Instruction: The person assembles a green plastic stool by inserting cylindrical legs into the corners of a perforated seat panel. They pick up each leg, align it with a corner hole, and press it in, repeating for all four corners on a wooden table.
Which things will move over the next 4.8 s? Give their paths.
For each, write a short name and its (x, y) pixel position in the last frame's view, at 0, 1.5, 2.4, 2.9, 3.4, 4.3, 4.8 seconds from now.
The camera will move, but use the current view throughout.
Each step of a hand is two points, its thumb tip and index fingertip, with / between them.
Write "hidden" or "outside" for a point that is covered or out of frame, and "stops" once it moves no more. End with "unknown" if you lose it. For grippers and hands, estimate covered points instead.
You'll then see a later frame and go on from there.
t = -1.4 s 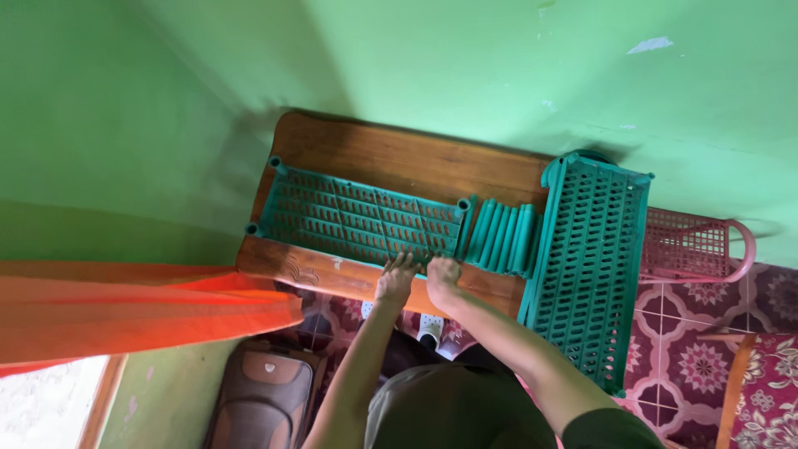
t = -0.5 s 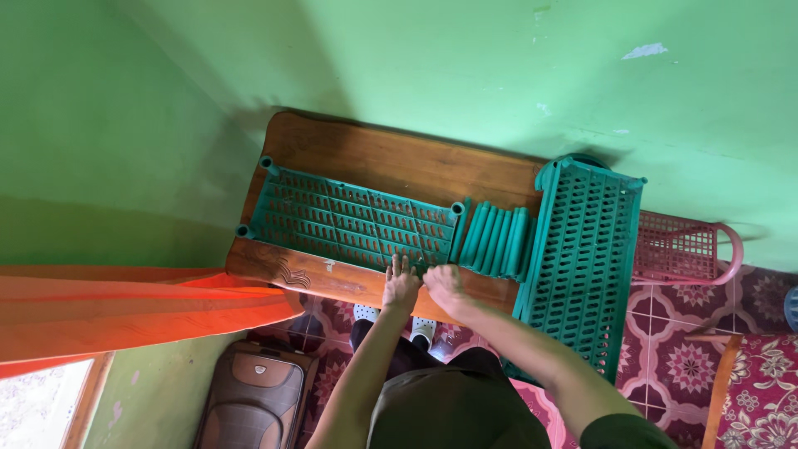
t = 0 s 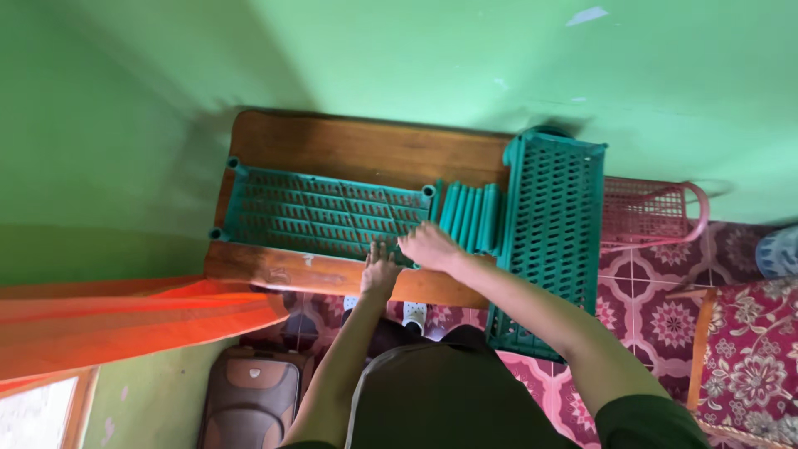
green perforated plastic panel: (327, 216) (327, 218) (313, 228) (327, 240) (323, 240) (338, 246) (353, 231)
short green cylindrical leg: (419, 243) (446, 265) stops
short green cylindrical leg: (428, 192) (428, 192) (415, 192) (424, 203) (424, 207) (430, 214) (444, 212)
left hand: (405, 268)/(392, 251) (434, 264)/(434, 255) (412, 205)/(423, 193) (426, 217)/(433, 199) (401, 225)/(413, 225) (418, 234)/(422, 233) (437, 221)/(428, 220)
right hand: (411, 246)/(416, 246) (438, 269)/(450, 254) (414, 240)/(426, 228) (410, 224)/(415, 219) (404, 232)/(415, 222) (417, 234)/(422, 228) (435, 230)/(440, 224)

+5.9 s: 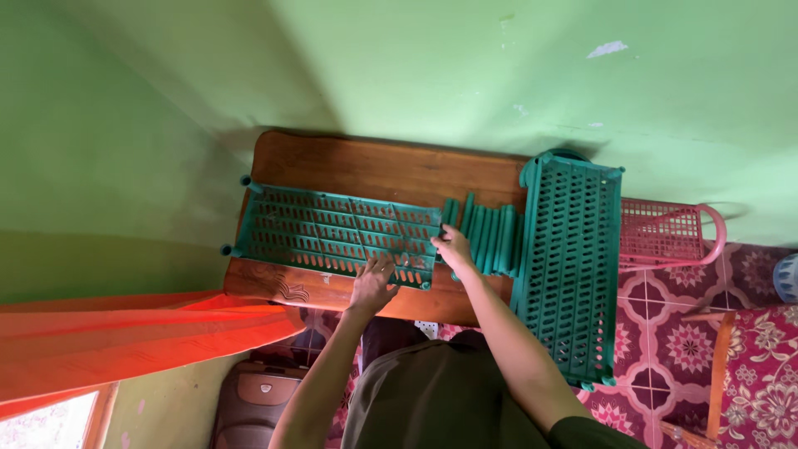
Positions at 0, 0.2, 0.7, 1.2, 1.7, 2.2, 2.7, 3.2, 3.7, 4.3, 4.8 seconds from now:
green perforated plastic panel: (340, 234) (331, 234) (331, 231) (332, 233) (332, 233) (332, 233) (335, 233) (337, 237) (350, 212) (382, 199) (376, 206)
short green cylindrical leg: (455, 276) hidden hidden hidden (467, 301) (470, 291) (456, 281) (474, 286) stops
short green cylindrical leg: hidden hidden hidden (420, 266) (456, 282) stops
left hand: (397, 288)/(393, 266) (387, 288)/(385, 270) (405, 274)/(399, 252) (424, 284)/(413, 256) (454, 304)/(458, 276) (456, 305)/(453, 280) (396, 291)/(398, 271) (367, 281)/(375, 271) (381, 249)/(388, 238) (323, 270)/(286, 267) (331, 315)/(323, 307)
right hand: (431, 236)/(439, 223) (418, 239)/(422, 228) (417, 251)/(423, 240) (422, 271)/(424, 261) (467, 301)/(474, 292) (467, 294)/(472, 285) (454, 284)/(466, 266) (415, 276)/(425, 282) (404, 236)/(400, 237) (437, 208)/(430, 208) (406, 220)/(411, 208)

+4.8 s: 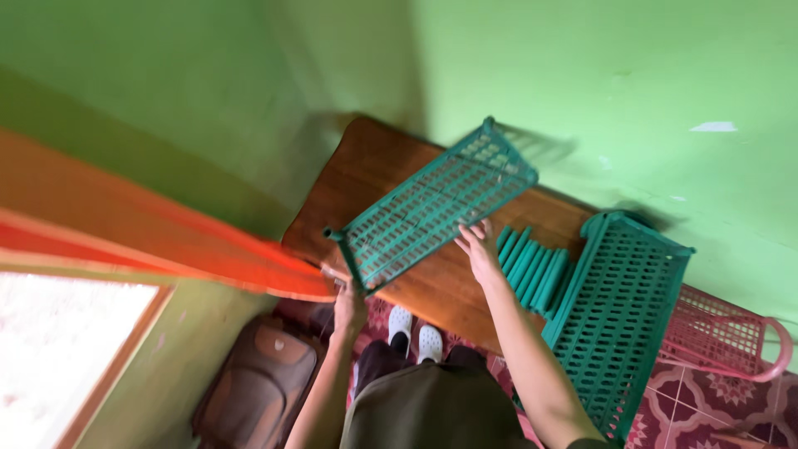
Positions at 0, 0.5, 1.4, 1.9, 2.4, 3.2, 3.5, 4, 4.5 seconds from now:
green perforated plastic panel: (436, 207) (420, 228) (452, 228) (449, 219) (445, 223) (446, 246) stops
short green cylindrical leg: hidden hidden (428, 312) (422, 297) (397, 293) (407, 336) (446, 366) (515, 358) (532, 341)
left hand: (361, 291)/(356, 281) (382, 321)/(373, 316) (440, 308)/(427, 300) (440, 285)/(424, 282) (409, 286)/(402, 299) (412, 343)/(408, 327) (444, 369)/(445, 353) (495, 368)/(501, 352) (518, 367)/(518, 340)
right hand: (464, 228)/(471, 219) (426, 268)/(438, 250) (431, 326)/(454, 285) (412, 308)/(432, 284) (415, 320)/(432, 299) (437, 326)/(431, 323) (455, 366)/(461, 355) (515, 366)/(522, 356) (527, 343)/(533, 334)

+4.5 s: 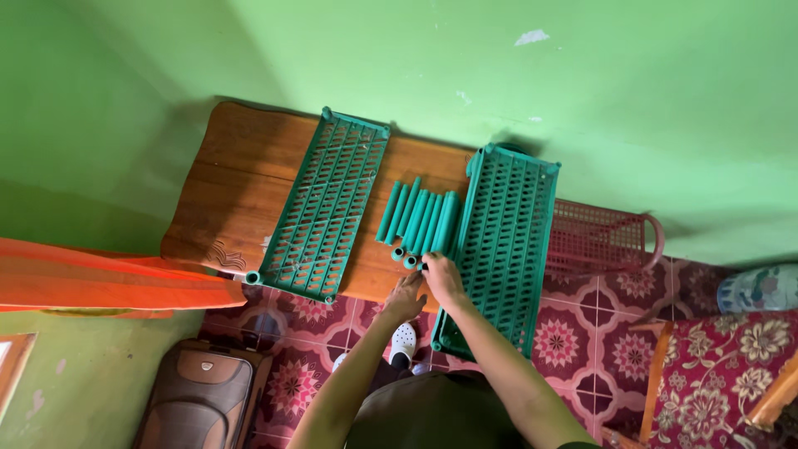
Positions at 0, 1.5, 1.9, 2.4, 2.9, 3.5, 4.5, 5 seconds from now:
green perforated plastic panel: (325, 206) (323, 185) (332, 183) (333, 187) (325, 184) (327, 187) (328, 188) (328, 202)
short green cylindrical leg: (423, 266) (419, 249) stops
short green cylindrical leg: (253, 278) (265, 266) (271, 261) (270, 269) (265, 262) (262, 267) (255, 256) (318, 270)
left hand: (425, 297)/(421, 273) (274, 275)/(262, 258) (283, 266)/(280, 266) (283, 270)/(280, 272) (280, 271)/(277, 272) (281, 265)/(275, 269) (275, 249)/(273, 256) (328, 278)/(325, 262)
right hand: (422, 270)/(424, 260) (280, 277)/(273, 252) (289, 281)/(281, 254) (292, 286)/(283, 260) (288, 285)/(277, 260) (291, 284)/(276, 258) (287, 250)/(287, 247) (332, 267)/(337, 259)

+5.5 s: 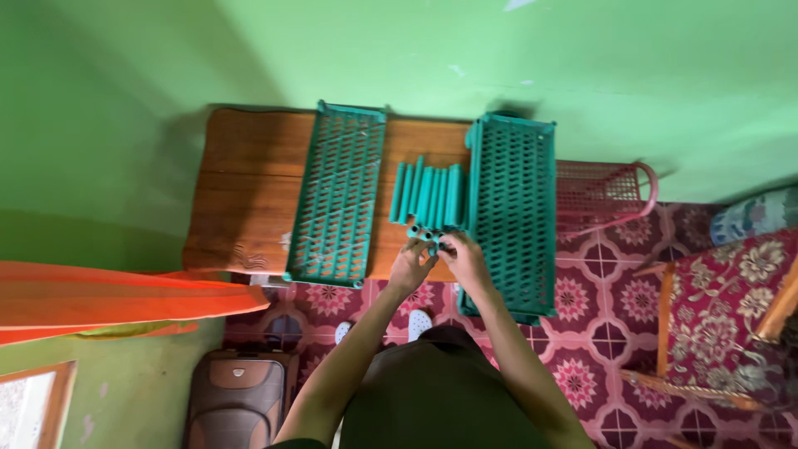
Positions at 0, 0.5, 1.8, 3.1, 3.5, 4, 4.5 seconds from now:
green perforated plastic panel: (339, 195) (339, 195) (341, 195) (383, 206) (468, 212) (498, 220) (504, 220)
short green cylindrical leg: (435, 248) (463, 242) (443, 238) stops
left hand: (437, 260)/(433, 244) (454, 265)/(457, 246) (357, 289)/(363, 270) (337, 248)/(344, 254) (417, 244)/(415, 239) (456, 253)/(447, 241) (456, 253)/(440, 246)
right hand: (438, 253)/(441, 240) (462, 246)/(463, 240) (384, 276)/(392, 272) (412, 281)/(413, 272) (496, 275)/(502, 267) (537, 262)/(541, 258) (544, 263)/(546, 260)

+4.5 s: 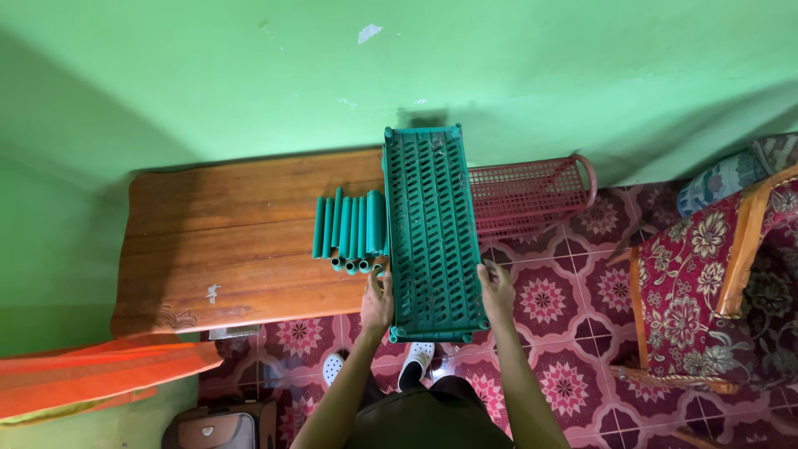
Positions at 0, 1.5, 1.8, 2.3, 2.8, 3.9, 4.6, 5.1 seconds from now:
green perforated plastic panel: (433, 231) (248, 260) (219, 272) (214, 254) (216, 232) (187, 253) (192, 259) (192, 259)
short green cylindrical leg: (378, 268) (378, 268) (378, 268) (378, 268) (378, 268) (378, 268) (369, 260) (376, 246)
left hand: (389, 273)/(378, 267) (248, 290)/(259, 283) (229, 302)/(240, 295) (240, 283)/(251, 283) (229, 279)/(204, 267) (296, 298)/(291, 281) (343, 277)/(344, 261) (364, 259)/(370, 250)
right hand: (479, 266)/(485, 261) (352, 273)/(359, 275) (313, 287)/(319, 289) (303, 238)/(309, 230) (310, 221)/(316, 199) (300, 277)/(301, 278) (373, 270)/(374, 263) (386, 260)/(383, 249)

